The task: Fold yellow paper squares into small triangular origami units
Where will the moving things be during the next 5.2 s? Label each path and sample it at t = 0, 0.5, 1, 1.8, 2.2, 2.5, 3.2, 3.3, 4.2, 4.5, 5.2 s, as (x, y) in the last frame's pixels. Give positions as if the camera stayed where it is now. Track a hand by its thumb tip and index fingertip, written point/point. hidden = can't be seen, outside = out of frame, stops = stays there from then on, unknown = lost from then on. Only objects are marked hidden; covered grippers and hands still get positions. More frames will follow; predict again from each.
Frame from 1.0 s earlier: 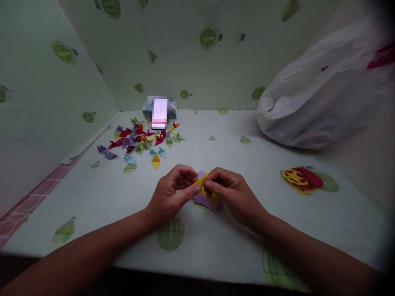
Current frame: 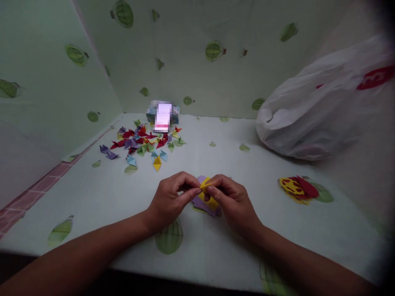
small yellow origami paper: (204, 186) (202, 193) (202, 192) (201, 186) (202, 190) (205, 195) (200, 188) (200, 185) (196, 203) (201, 188) (202, 188)
left hand: (200, 190)/(199, 191) (202, 194)/(197, 192) (205, 197)/(198, 197) (205, 192)/(199, 196) (201, 190)/(197, 198) (207, 196)/(202, 203) (203, 191)/(195, 197) (202, 188)/(193, 195) (198, 188)/(192, 202) (203, 192)/(194, 205) (204, 204)/(191, 214)
right hand: (207, 187)/(208, 197) (203, 189)/(208, 198) (202, 190)/(208, 200) (205, 185)/(210, 198) (201, 188)/(205, 195) (204, 187)/(209, 200) (198, 192)/(208, 207) (200, 190)/(208, 207) (198, 202)/(203, 217) (205, 193)/(207, 209) (206, 197)/(214, 216)

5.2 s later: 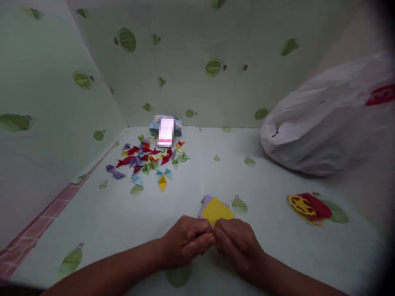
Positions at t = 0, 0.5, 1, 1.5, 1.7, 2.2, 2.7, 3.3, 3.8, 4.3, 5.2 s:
left hand: (214, 238)/(201, 248) (208, 222)/(200, 238) (208, 222)/(206, 227) (204, 219)/(202, 226) (204, 218)/(204, 217) (205, 218)/(206, 216) (207, 220)/(205, 210) (206, 219)/(207, 217) (204, 220)/(206, 221) (206, 220)/(209, 221) (206, 221)/(205, 218)
right hand: (215, 229)/(225, 251) (212, 224)/(215, 234) (212, 218)/(214, 228) (209, 222)/(212, 225) (210, 222)/(213, 228) (212, 222)/(214, 229) (211, 221)/(215, 227) (212, 221)/(215, 227) (212, 223)/(215, 227) (211, 221)/(215, 226) (211, 222)/(214, 231)

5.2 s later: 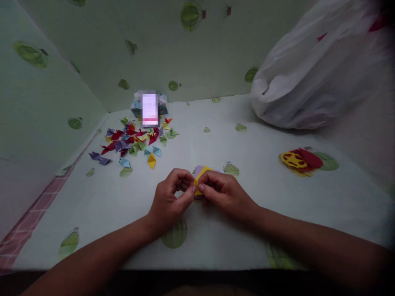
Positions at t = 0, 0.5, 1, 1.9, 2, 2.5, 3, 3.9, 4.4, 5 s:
left hand: (195, 187)/(192, 184) (195, 187)/(194, 191) (196, 186)/(195, 189) (197, 187)/(194, 194) (195, 186)/(191, 195) (195, 183)/(191, 183) (191, 180)/(192, 184) (195, 182)/(195, 185) (193, 182)/(197, 181) (193, 182)/(196, 181)

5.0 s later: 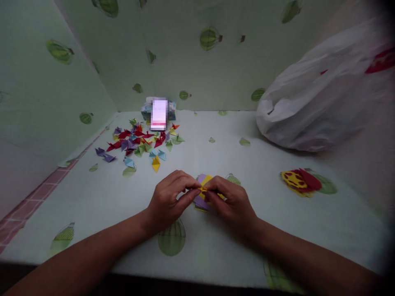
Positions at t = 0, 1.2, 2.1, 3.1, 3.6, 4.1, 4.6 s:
right hand: (207, 191)/(204, 197) (209, 191)/(207, 199) (209, 193)/(207, 201) (206, 192)/(204, 197) (205, 194)/(205, 198) (201, 197)/(204, 202) (206, 191)/(206, 195)

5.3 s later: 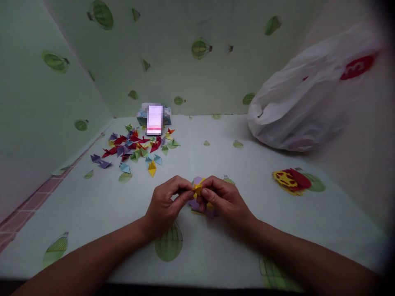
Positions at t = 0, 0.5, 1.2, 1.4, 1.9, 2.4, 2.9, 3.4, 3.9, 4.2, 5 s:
small yellow origami paper: (197, 189) (198, 191) (198, 191) (198, 191) (198, 191) (198, 191) (196, 193) (193, 195) (191, 196) (191, 192) (190, 193)
left hand: (192, 192)/(194, 193) (193, 192)/(195, 195) (193, 193)/(195, 196) (193, 193)/(195, 197) (194, 194)/(196, 198) (194, 193)/(194, 188) (192, 193)/(195, 197) (191, 189)/(188, 195) (190, 189)/(187, 195) (190, 180)/(187, 188) (189, 181)/(187, 187)
right hand: (200, 189)/(201, 196) (201, 190)/(201, 200) (203, 192)/(203, 196) (204, 190)/(202, 197) (203, 189)/(202, 198) (203, 192)/(202, 198) (200, 199)/(199, 206) (200, 199)/(198, 205) (200, 200)/(197, 207) (202, 196)/(198, 202) (198, 198)/(195, 204)

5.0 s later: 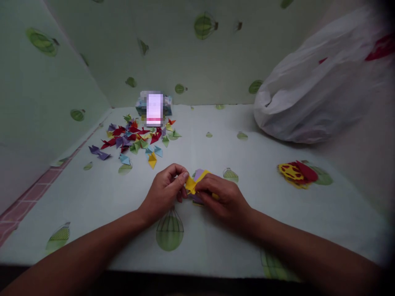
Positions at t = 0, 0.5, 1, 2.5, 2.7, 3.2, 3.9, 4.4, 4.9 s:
left hand: (190, 173)/(188, 179) (194, 181)/(196, 180) (197, 181)/(201, 180) (200, 195)/(202, 181) (200, 192)/(202, 182) (199, 185)/(198, 183) (200, 188)/(196, 183) (196, 185)/(193, 180) (192, 183)/(193, 189)
right hand: (200, 191)/(196, 196) (203, 187)/(200, 191) (202, 188)/(198, 191) (202, 187)/(199, 191) (202, 186)/(199, 190) (204, 182)/(203, 186) (201, 185)/(199, 188) (202, 185)/(200, 190) (202, 187)/(198, 192)

